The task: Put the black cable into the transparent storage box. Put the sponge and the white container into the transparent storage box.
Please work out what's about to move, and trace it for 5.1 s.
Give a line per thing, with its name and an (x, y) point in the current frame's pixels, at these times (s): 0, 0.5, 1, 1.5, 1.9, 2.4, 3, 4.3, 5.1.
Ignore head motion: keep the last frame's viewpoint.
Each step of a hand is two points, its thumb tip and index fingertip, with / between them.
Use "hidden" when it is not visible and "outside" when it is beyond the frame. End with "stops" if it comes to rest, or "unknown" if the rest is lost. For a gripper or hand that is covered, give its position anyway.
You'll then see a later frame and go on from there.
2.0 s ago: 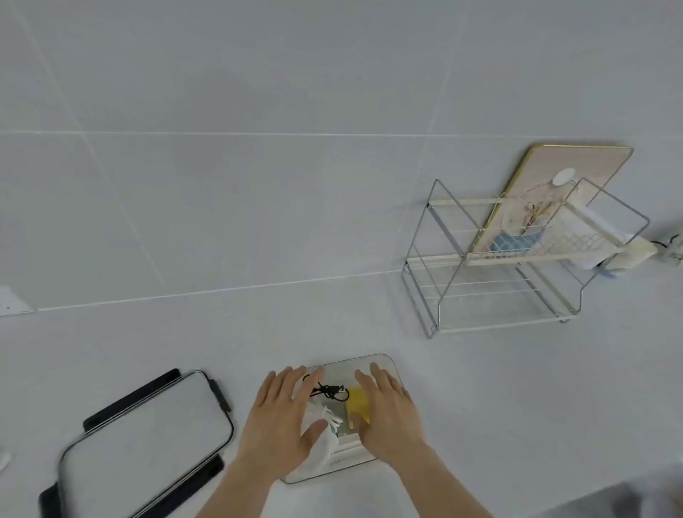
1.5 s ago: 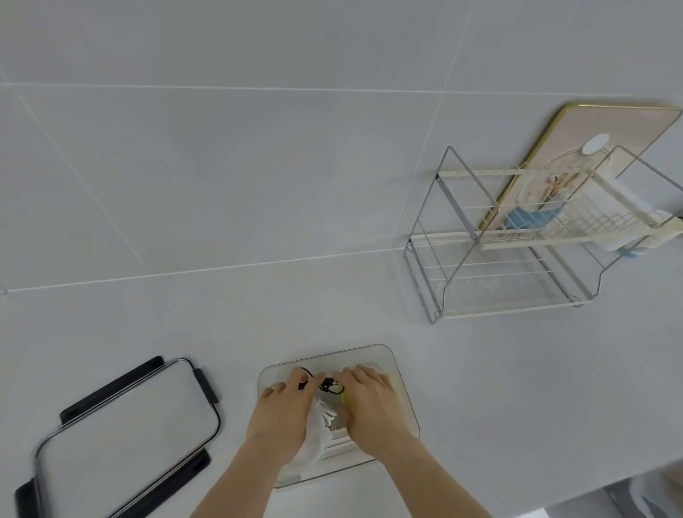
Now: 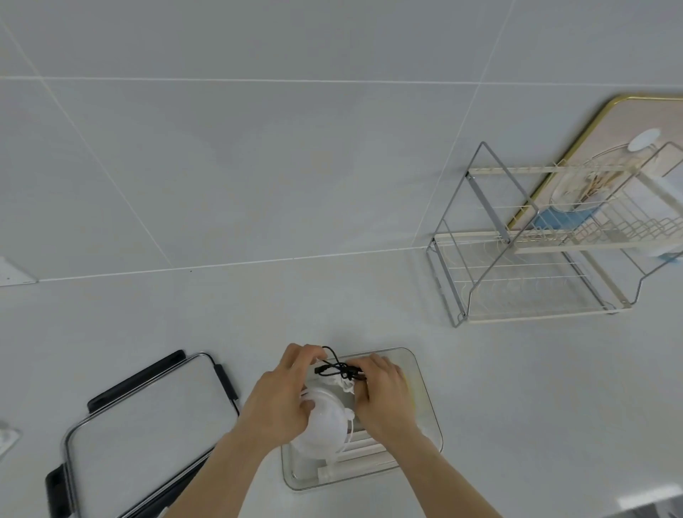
bundle of black and white cables: (339, 371) (385, 364) (315, 443) (322, 457) (330, 456) (326, 429) stops
round white container: (321, 424) (343, 405) (334, 397) (334, 397) (334, 397) (339, 397) (341, 394) (386, 387) (388, 384)
yellow sponge: (385, 404) (385, 404) (385, 404) (385, 404) (385, 404) (376, 397) (378, 384) (417, 364) (313, 378)
left hand: (310, 404)/(326, 359) (316, 396)/(326, 387) (267, 397)/(288, 376) (303, 462)/(315, 446) (310, 456)/(320, 427) (329, 434)/(326, 411) (350, 427)/(335, 377) (384, 418)/(382, 390) (273, 405)/(292, 373)
right hand: (365, 386)/(346, 366) (409, 389)/(389, 364) (348, 436)/(325, 428) (353, 451)/(334, 434) (353, 439)/(347, 435) (392, 419)/(375, 383) (390, 417)/(376, 370) (403, 387)/(431, 349) (331, 408)/(318, 372)

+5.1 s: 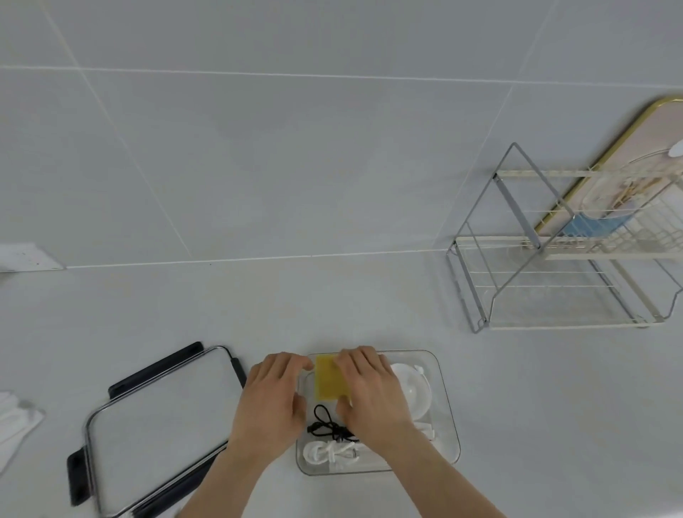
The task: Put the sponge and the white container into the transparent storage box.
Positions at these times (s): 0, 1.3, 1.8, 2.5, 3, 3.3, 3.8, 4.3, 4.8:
wooden-handled brush: hidden (373, 423) (378, 435) (377, 433) (379, 433) (388, 434) (385, 427) (379, 424) (360, 427)
left hand: (290, 401)/(310, 370) (357, 438)/(362, 427) (363, 446)/(346, 427) (366, 437)/(368, 424) (364, 432)/(367, 430) (363, 422)/(374, 417) (343, 452)/(357, 434) (352, 444)/(349, 420) (332, 446)/(335, 419)
right hand: (347, 409)/(336, 371) (382, 429)/(376, 414) (386, 436)/(384, 424) (382, 430)/(385, 425) (391, 436)/(381, 428) (396, 437)/(383, 420) (416, 455)/(401, 441) (385, 430)/(382, 426) (358, 452)/(358, 441)

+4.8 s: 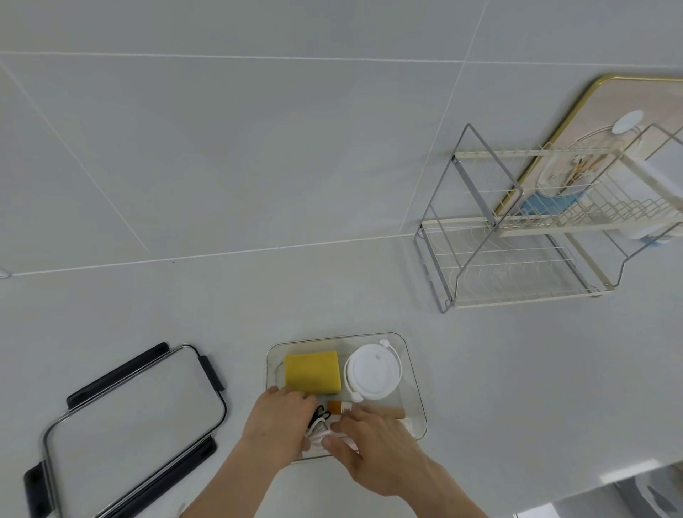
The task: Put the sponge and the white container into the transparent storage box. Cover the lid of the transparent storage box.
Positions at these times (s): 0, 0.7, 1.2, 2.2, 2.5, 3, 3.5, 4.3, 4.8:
clear lid with black latches: (134, 433) (134, 433) (134, 433) (134, 433) (124, 435) (143, 444) (133, 358) (349, 368) (342, 391)
left hand: (305, 434)/(308, 407) (313, 428)/(313, 416) (310, 411)/(327, 395) (76, 422)/(40, 413) (46, 475)/(0, 479) (34, 491)/(31, 483) (15, 406)/(20, 383) (244, 409)/(268, 385) (271, 406)/(265, 386)
right hand: (327, 436)/(330, 426) (331, 412)/(337, 414) (333, 398)/(333, 397) (172, 381)/(180, 367) (161, 395)/(191, 359) (217, 395)/(223, 383) (239, 313)/(226, 312) (428, 358)/(433, 350) (423, 385)/(424, 370)

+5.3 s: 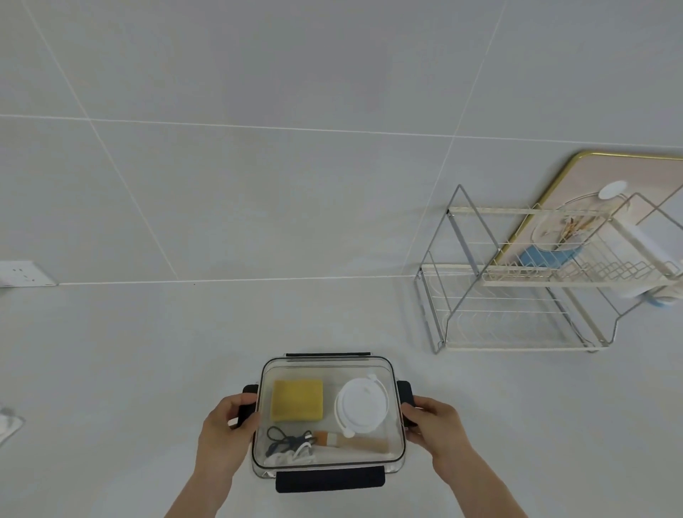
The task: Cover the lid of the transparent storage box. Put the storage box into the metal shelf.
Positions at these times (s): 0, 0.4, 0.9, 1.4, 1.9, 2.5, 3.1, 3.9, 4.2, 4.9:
clear lid with black latches: (328, 413) (328, 423) (328, 422) (330, 423) (332, 422) (330, 428) (511, 307) stops
transparent storage box: (328, 422) (328, 422) (328, 422) (328, 422) (328, 422) (328, 422) (328, 422) (324, 350) (321, 280) (535, 326)
left hand: (256, 420)/(257, 401) (254, 429)/(256, 411) (265, 409)/(248, 388) (265, 404)/(260, 393) (311, 364)/(305, 335) (326, 362)/(328, 351) (276, 406)/(241, 380) (275, 350)/(247, 318) (261, 273)/(232, 243) (478, 295)/(436, 261)
right hand: (403, 413)/(398, 407) (405, 424)/(403, 412) (393, 411)/(399, 400) (398, 414)/(389, 397) (319, 505)/(330, 421) (324, 495)/(329, 420) (370, 410)/(409, 384) (367, 353)/(392, 330) (371, 272)/(400, 256) (625, 343)/(647, 336)

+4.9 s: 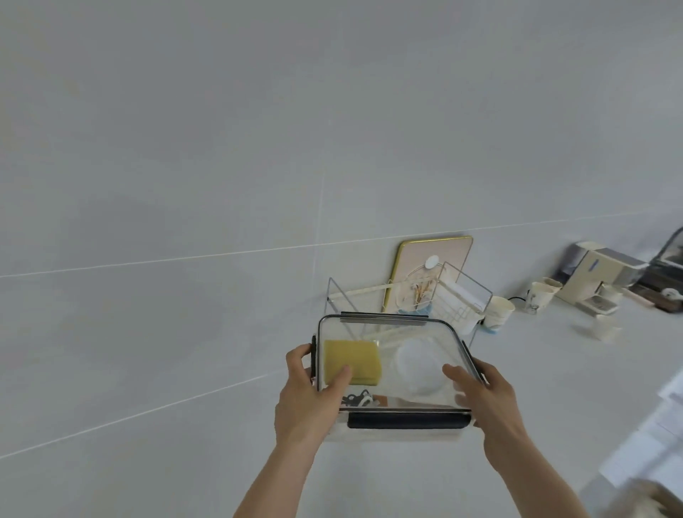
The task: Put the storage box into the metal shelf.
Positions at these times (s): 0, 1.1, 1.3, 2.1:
transparent storage box: (392, 376) (408, 372) (406, 369) (397, 353)
left hand: (346, 365)/(314, 346) (393, 385)/(365, 370) (393, 380)/(376, 364) (405, 376)/(392, 351)
right hand: (444, 370)/(457, 362) (433, 366)/(438, 355) (429, 366)/(436, 351) (416, 371)/(409, 350)

